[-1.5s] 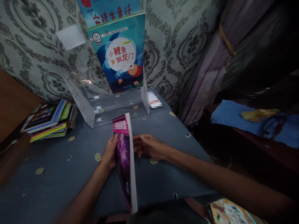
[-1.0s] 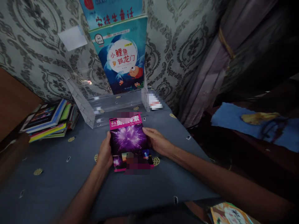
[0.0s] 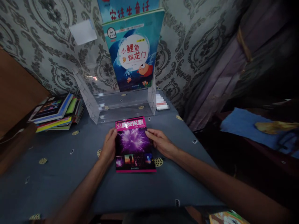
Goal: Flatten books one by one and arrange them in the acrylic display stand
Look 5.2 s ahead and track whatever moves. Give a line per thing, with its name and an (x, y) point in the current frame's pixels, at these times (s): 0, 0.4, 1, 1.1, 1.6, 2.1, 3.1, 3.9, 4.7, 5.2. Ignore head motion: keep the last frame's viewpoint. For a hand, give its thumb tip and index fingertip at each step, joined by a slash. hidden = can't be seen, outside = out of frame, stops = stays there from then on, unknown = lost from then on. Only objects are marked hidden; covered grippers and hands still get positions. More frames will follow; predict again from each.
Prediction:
pink and purple book: (134, 143) (135, 146) (135, 147) (135, 147) (135, 147) (135, 147) (135, 147) (137, 150) (134, 145) (137, 136)
left hand: (118, 128)/(120, 128) (125, 136)/(125, 127) (127, 139)/(127, 129) (127, 139)/(127, 129) (127, 139)/(128, 131) (149, 168)/(157, 165) (122, 136)/(123, 129) (123, 133)/(122, 131) (118, 129)/(120, 126) (124, 137)/(126, 128)
right hand: (144, 132)/(143, 137) (142, 134)/(145, 137) (144, 130)/(139, 124) (145, 129)/(139, 124) (148, 130)/(143, 126) (147, 130)/(142, 126) (143, 138)/(142, 132) (145, 138)/(142, 130) (145, 135)/(144, 137) (148, 130)/(147, 130)

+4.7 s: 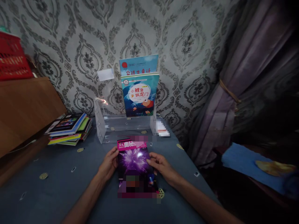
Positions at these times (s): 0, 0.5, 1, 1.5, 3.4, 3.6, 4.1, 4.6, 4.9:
pink and purple book: (135, 167) (139, 158) (142, 149) (143, 143) (142, 114) (142, 114) stops
left hand: (122, 150)/(123, 147) (126, 159)/(129, 150) (130, 149)/(131, 142) (132, 144)/(132, 138) (131, 118)/(132, 114) (129, 117)/(131, 114) (128, 117)/(128, 112) (128, 117)/(129, 115) (128, 118)/(128, 115)
right hand: (146, 159)/(145, 161) (148, 154)/(148, 155) (151, 145)/(150, 145) (152, 139)/(152, 139) (152, 114)/(149, 111) (153, 115)/(150, 113) (156, 114)/(153, 112) (155, 115)/(151, 110) (158, 113)/(153, 110)

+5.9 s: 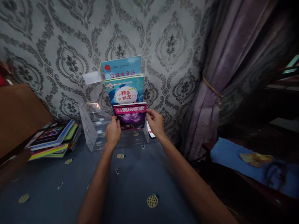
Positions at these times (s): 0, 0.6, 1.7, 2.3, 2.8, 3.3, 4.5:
left hand: (117, 121)/(118, 119) (117, 119)/(118, 118) (119, 121)/(120, 123) (102, 129)/(103, 125) (64, 135)/(59, 133) (60, 145)/(56, 139) unknown
right hand: (146, 114)/(142, 111) (145, 114)/(142, 106) (147, 113)/(144, 107) (152, 108)/(150, 109) (129, 164)/(123, 163) (130, 167)/(125, 166) (129, 167)/(126, 167)

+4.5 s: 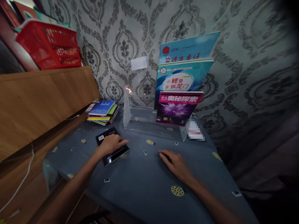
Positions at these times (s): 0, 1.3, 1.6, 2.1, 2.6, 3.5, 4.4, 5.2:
dark blue military and sports book: hidden (143, 165) (145, 167) (150, 146) (152, 150) (153, 161) stops
right hand: (160, 154)/(155, 152) (152, 163)/(150, 160) (155, 160)/(151, 157) (157, 157)/(156, 159) (168, 151)/(161, 144) (169, 155)/(159, 149) (151, 153)/(148, 145) (165, 151)/(160, 146)

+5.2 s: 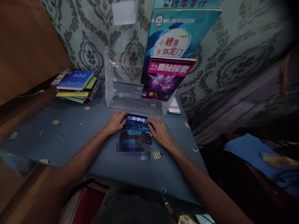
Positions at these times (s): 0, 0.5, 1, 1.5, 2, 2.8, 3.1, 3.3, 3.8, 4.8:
left hand: (125, 120)/(129, 115) (125, 120)/(129, 115) (125, 119)/(129, 115) (125, 119)/(129, 115) (125, 120)/(129, 115) (125, 119)/(129, 115) (125, 120)/(129, 115) (128, 122)/(132, 119) (132, 124)/(134, 123) (142, 136)/(145, 130)
right hand: (148, 124)/(144, 121) (140, 133)/(135, 131) (123, 159)/(115, 154) (141, 146)/(134, 144) (151, 130)/(146, 125) (136, 169)/(127, 164) (150, 166)/(141, 160) (155, 140)/(148, 135) (153, 122)/(149, 117) (152, 125)/(147, 122)

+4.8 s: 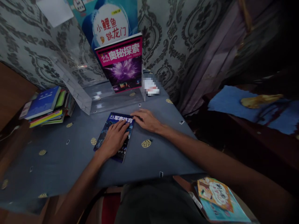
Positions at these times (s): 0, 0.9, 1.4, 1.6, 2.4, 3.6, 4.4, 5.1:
dark blue military and sports book: (115, 136) (115, 136) (114, 135) (113, 135) (117, 135) (121, 131) (122, 131) (125, 126)
left hand: (128, 132)/(130, 124) (127, 138)/(124, 129) (122, 134)/(121, 136) (122, 134)/(122, 137) (106, 130)/(103, 122) (108, 124)/(108, 123) (109, 125)/(109, 122) (113, 116)/(114, 115)
right hand: (134, 117)/(129, 116) (137, 113)/(131, 110) (138, 112)/(133, 108) (138, 112)/(133, 108) (130, 125)/(127, 125) (128, 120)/(132, 120) (128, 119)/(133, 119) (131, 114)/(135, 114)

